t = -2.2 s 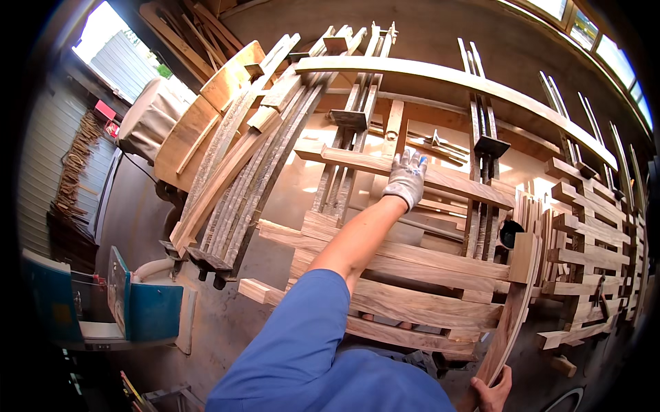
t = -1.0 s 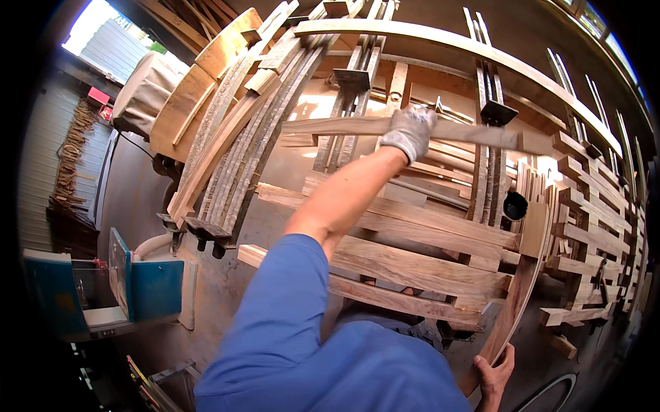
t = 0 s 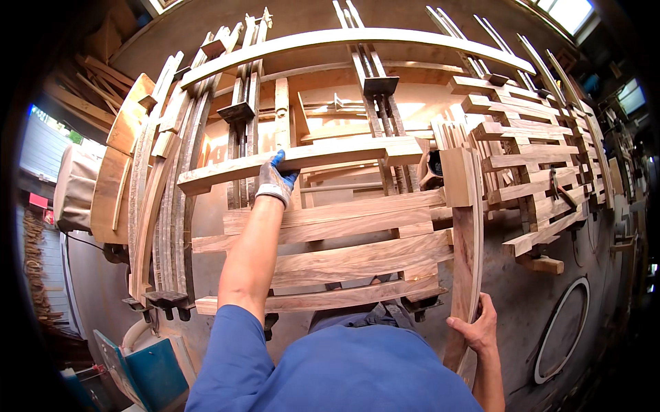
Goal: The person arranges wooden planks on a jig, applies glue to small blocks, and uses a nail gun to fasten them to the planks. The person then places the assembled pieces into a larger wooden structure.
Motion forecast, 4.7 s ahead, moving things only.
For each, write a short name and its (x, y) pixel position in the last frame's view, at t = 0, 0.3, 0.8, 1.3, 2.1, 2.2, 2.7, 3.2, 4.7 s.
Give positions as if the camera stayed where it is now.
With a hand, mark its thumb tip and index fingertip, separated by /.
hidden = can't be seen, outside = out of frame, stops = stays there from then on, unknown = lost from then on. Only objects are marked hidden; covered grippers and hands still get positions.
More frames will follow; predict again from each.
wooden plank with end blocks: (297, 159) (302, 164) (307, 170) (315, 176) (310, 193) (305, 192) stops
wooden plank with end blocks: (463, 263) (465, 256) (465, 256) (461, 265) (461, 256) (461, 251) (369, 233) (314, 231) (309, 165)
wooden plank with end blocks: (475, 263) (476, 257) (476, 256) (473, 265) (473, 255) (473, 250) (352, 251) (311, 259) (354, 245)
left hand: (279, 152)/(281, 151) (290, 158)/(290, 157) (337, 170)/(335, 172) (337, 163)/(320, 173) (335, 182)/(317, 188) (333, 183)/(316, 184) (382, 293)/(395, 271) (331, 256)/(331, 231) (287, 178)/(294, 157)
right hand: (449, 320)/(471, 295) (451, 316)/(470, 291) (449, 315)/(466, 288) (449, 322)/(472, 297) (451, 312)/(470, 288) (452, 309)/(470, 284) (401, 286)/(413, 249) (354, 266)/(343, 231) (346, 242)/(346, 213)

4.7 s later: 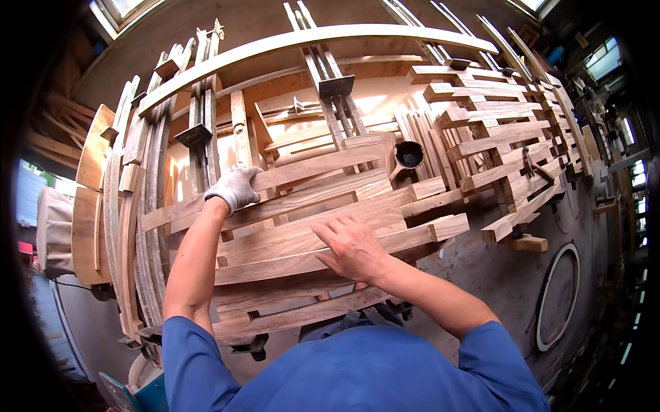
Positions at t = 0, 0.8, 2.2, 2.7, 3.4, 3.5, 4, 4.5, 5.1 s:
wooden plank with end blocks: (330, 259) (326, 255) (322, 198) (318, 110) (303, 144) (295, 144) (300, 154) (301, 157) (307, 156)
left hand: (255, 196)/(259, 173) (288, 191)/(271, 184) (318, 233)/(294, 204) (333, 122)/(342, 123) (320, 178)/(318, 178) (307, 192)/(301, 186) (303, 207)/(286, 190) (302, 209)/(284, 192) (292, 212)/(277, 195)
right hand: (322, 256)/(317, 228) (349, 270)/(349, 241) (338, 201)/(331, 173) (329, 191)/(341, 167) (326, 149)/(321, 134) (321, 150)/(317, 134) (326, 159)/(321, 149) (316, 163)/(315, 151) (280, 174)/(293, 150)

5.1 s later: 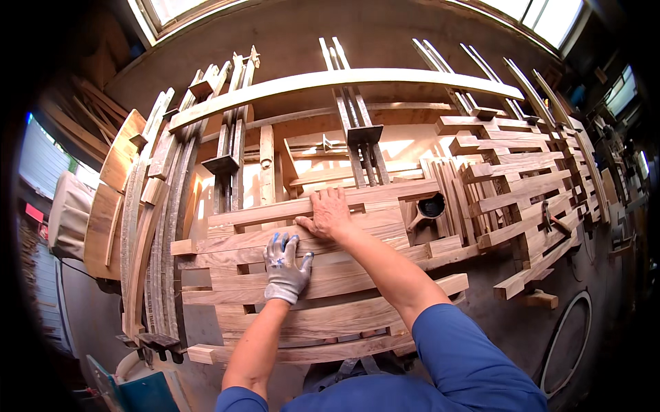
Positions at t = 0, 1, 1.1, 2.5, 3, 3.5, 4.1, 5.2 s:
wooden plank with end blocks: (328, 203) (385, 268) (385, 268) hidden hidden hidden hidden hidden
left hand: (308, 255)/(296, 237) (426, 353)/(433, 340) (437, 370)/(447, 358) (561, 288)/(557, 287) (550, 294)/(544, 294) (593, 254)/(591, 255) (593, 253)/(590, 253) (613, 259)/(613, 259)
right hand: (301, 217)/(316, 194) outside outside (494, 388)/(490, 391) (589, 328)/(586, 329) (575, 326)/(573, 329) (609, 296)/(608, 297) (616, 302)/(615, 303)

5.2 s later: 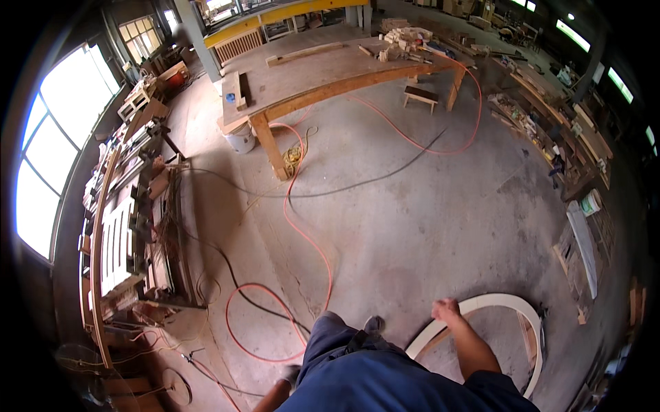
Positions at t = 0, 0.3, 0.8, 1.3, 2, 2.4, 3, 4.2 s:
curved plank with one block: (305, 55) (305, 55) (305, 55) (305, 55) (305, 55) (307, 57) (322, 68) (334, 71)
curved plank with one block: (304, 50) (304, 50) (304, 50) (304, 50) (304, 50) (306, 53) (322, 63) (332, 67)
left hand: (301, 364)/(301, 370) (313, 321)/(315, 326) (314, 159)/(313, 164) (317, 131)/(316, 136) (306, 62)/(299, 59) (304, 61)/(300, 55) (319, 70)/(318, 67) (339, 74)/(339, 72)
right hand: (433, 305)/(433, 307) (430, 248)/(431, 251) (419, 215)/(421, 220) (388, 103)/(393, 106) (351, 83)/(360, 73) unknown

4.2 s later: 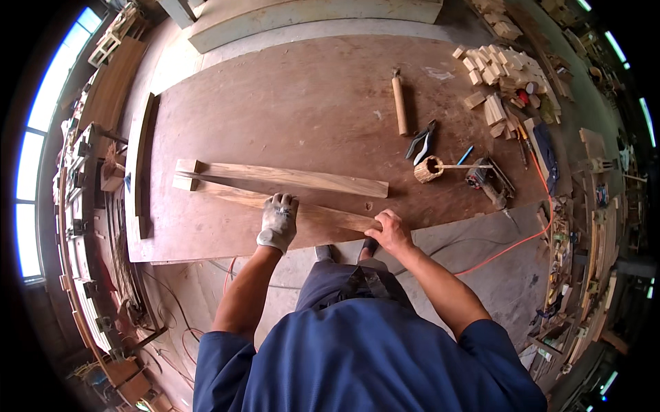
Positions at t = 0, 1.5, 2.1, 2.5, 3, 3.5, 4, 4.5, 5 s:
curved plank with one block: (280, 204) (295, 190) (295, 188) (293, 186) (290, 195) stops
curved plank with one block: (284, 177) (295, 178) (299, 178) (298, 177) (293, 184) (291, 178) stops
small wooden block: (492, 111) (492, 111) (490, 114) (483, 116) (483, 221) (391, 235) (377, 228) (376, 221) (344, 186)
small wooden block: (499, 108) (499, 108) (496, 112) (491, 115) (493, 226) (406, 234) (391, 224) (391, 215) (390, 176)
left hand: (292, 213)/(296, 202) (320, 213)/(323, 174) (315, 216)/(320, 184) (314, 217)/(320, 182) (308, 205)/(323, 171) (299, 200)/(318, 169) (301, 204)/(320, 173) (331, 217)/(335, 188) (340, 187)/(341, 186)
right hand: (367, 235)/(376, 221) (477, 196)/(476, 197) (481, 122)/(495, 114) (476, 126)/(493, 120) (471, 226)/(474, 225) (384, 246)/(397, 238) (371, 242)/(384, 227) (375, 235)/(384, 224) (375, 192)/(382, 191)

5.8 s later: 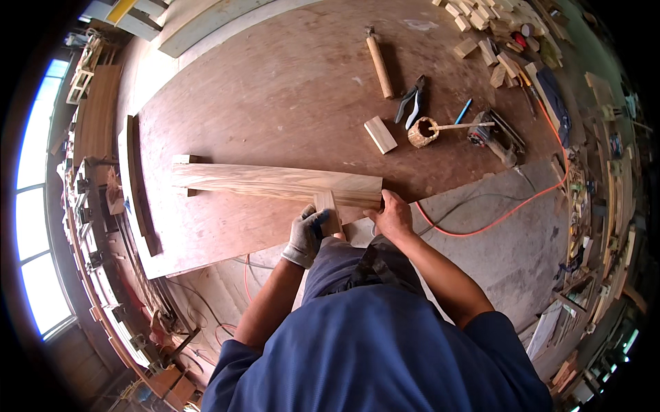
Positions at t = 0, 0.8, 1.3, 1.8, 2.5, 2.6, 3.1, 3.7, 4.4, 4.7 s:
small wooden block: (328, 212) (342, 193) (367, 170) (376, 155) (390, 145) (390, 145) (395, 144) (405, 146) stops
wooden glue stick: (462, 126) (462, 126) (464, 127) (457, 124) (478, 127) (479, 127) (476, 131) (470, 142) (473, 149) (466, 170)
left hand: (323, 212)/(328, 207) (329, 184)/(344, 184) (357, 149)/(377, 157) (364, 143)/(379, 144) (374, 136)/(389, 138) (375, 136)/(389, 138) (381, 135)/(397, 140) (390, 136)/(408, 141) (392, 138)/(411, 144) (387, 136)/(405, 140)
right hand: (368, 210)/(383, 198) (376, 181)/(382, 168) (437, 124)/(443, 128) (434, 121)/(437, 128) (478, 117)/(469, 127) (479, 118)/(470, 127) (480, 123)/(471, 130) (484, 135)/(474, 141) (481, 148)/(470, 149) (474, 166)/(462, 169)

